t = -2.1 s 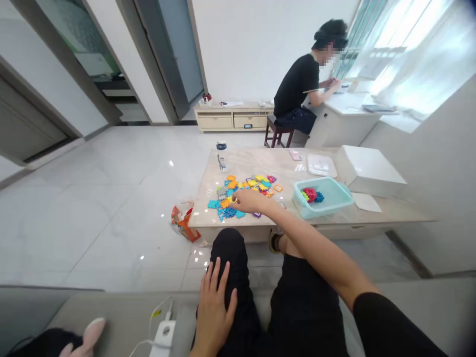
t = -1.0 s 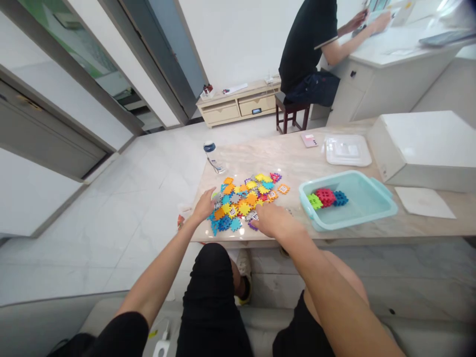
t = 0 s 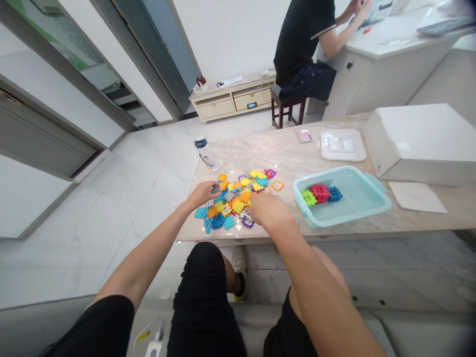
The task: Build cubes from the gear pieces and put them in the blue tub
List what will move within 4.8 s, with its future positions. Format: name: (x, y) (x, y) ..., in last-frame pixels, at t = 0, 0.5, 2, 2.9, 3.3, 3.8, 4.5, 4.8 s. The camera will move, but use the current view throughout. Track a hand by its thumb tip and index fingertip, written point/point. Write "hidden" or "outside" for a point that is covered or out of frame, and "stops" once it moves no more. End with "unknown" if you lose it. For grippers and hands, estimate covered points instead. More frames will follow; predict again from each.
grey gear-piece cube assembly: (214, 189) (229, 194) (235, 189) (196, 177) (197, 185) (214, 186) (221, 182) (220, 183)
grey gear piece: hidden hidden hidden hidden hidden (215, 183) (226, 180) (228, 181)
left hand: (221, 193)/(220, 188) (230, 201)/(234, 196) (232, 180)/(239, 180) (188, 170)/(195, 172) (195, 169)/(199, 179) (215, 181)/(213, 179) (225, 180)/(223, 178) (226, 182)/(226, 180)
right hand: (250, 207)/(254, 204) (248, 205)/(252, 202) (235, 198)/(234, 179) (252, 182)/(253, 179) (246, 188)/(250, 183) (250, 186)/(253, 179) (254, 187)/(255, 182) (233, 193)/(229, 174)

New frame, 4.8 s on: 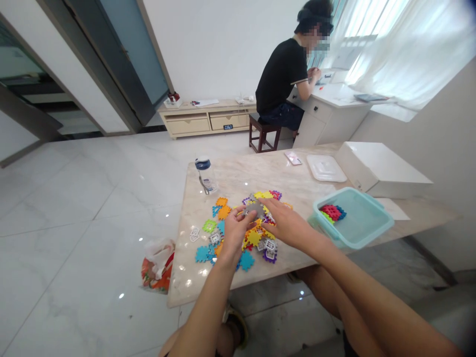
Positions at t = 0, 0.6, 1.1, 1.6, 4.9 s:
grey gear-piece cube assembly: (245, 212) (257, 210) (258, 208) (256, 210) hidden
grey gear piece: (255, 209) (265, 208) (266, 207) (268, 211) hidden
left hand: (258, 211)/(248, 207) (267, 211)/(259, 207) (266, 209)/(261, 205) (253, 205)/(251, 204) unknown

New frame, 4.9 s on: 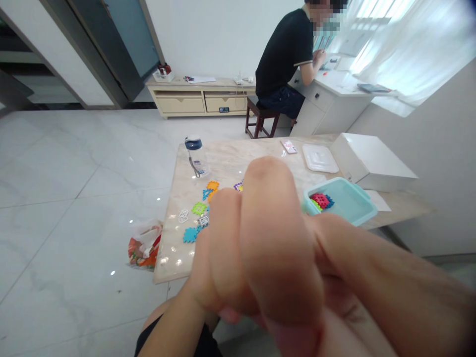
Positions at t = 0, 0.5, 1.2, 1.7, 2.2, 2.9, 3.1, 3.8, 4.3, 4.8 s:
grey gear-piece cube assembly: hidden hidden (249, 198) (256, 203) (256, 204) (254, 202) (253, 202) (252, 201) (256, 199) (234, 191)

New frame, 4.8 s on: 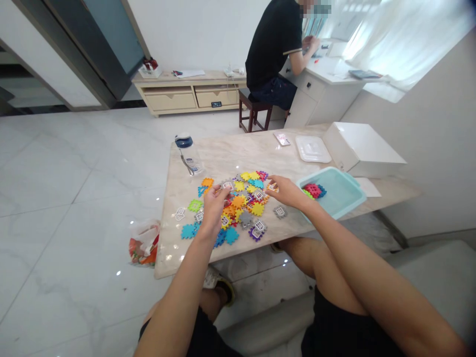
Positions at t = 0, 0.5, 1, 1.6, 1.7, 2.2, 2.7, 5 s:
grey gear-piece cube assembly: (226, 186) (234, 192) (241, 195) (243, 192) (243, 193) (245, 191) (245, 191) (237, 193)
left hand: (231, 186)/(224, 186) (241, 190)/(235, 190) (243, 194)/(241, 192) (238, 188)/(241, 195) (235, 186)/(241, 192) (242, 185)/(244, 187) (241, 186)/(246, 193) (237, 188)/(240, 194)
right hand: (266, 190)/(266, 180) (255, 199)/(256, 188) (256, 199)/(256, 191) (242, 199)/(243, 188) (243, 199)/(243, 189) (246, 197)/(243, 184) (245, 199)/(241, 184) unknown

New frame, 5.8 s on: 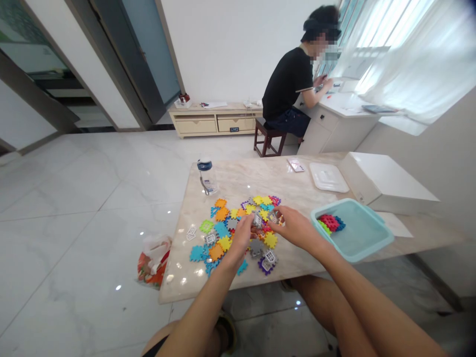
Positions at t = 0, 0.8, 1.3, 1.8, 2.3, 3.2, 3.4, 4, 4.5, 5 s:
grey gear-piece cube assembly: (257, 220) (255, 220) (257, 216) (256, 216) (257, 217) (262, 212) (262, 214) (253, 210) (263, 220) (263, 222)
grey square frame piece: (274, 216) (271, 216) (267, 215) (266, 213) (267, 209) hidden hidden hidden hidden hidden
left hand: (256, 213)/(258, 221) (254, 213)/(255, 220) (253, 212)/(256, 217) (249, 211)/(256, 215) (251, 210)/(257, 215) (267, 220)/(258, 208) (268, 223)/(259, 209) (262, 217)/(253, 211) (265, 218)/(267, 223) (263, 219)/(265, 227)
right hand: (270, 222)/(273, 217) (266, 222)/(267, 212) (265, 224)/(261, 209) (268, 222)/(260, 206) (268, 219)/(264, 202) (268, 204)/(268, 222) (265, 205)/(264, 225) (264, 211)/(265, 212) (262, 232)/(259, 212) (263, 234)/(256, 213)

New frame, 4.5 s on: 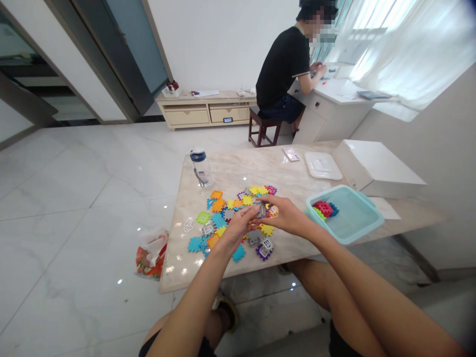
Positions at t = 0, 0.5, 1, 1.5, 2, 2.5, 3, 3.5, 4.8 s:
grey gear-piece cube assembly: (259, 209) (260, 211) (259, 211) (258, 210) (252, 205) (242, 201) (242, 199) (254, 200) (336, 208)
left hand: (261, 207)/(263, 212) (259, 208)/(262, 216) (259, 208)/(262, 216) (259, 207)/(263, 212) (251, 202)/(258, 204) (236, 194)/(244, 194) (237, 194)/(246, 194) (262, 209)/(256, 197) (250, 200)/(262, 205)
right hand: (258, 221)/(255, 201) (259, 222)/(252, 202) (259, 222)/(251, 203) (258, 220)/(251, 201) (253, 221)/(252, 197) (262, 207)/(258, 202) (263, 204)/(260, 203) unknown

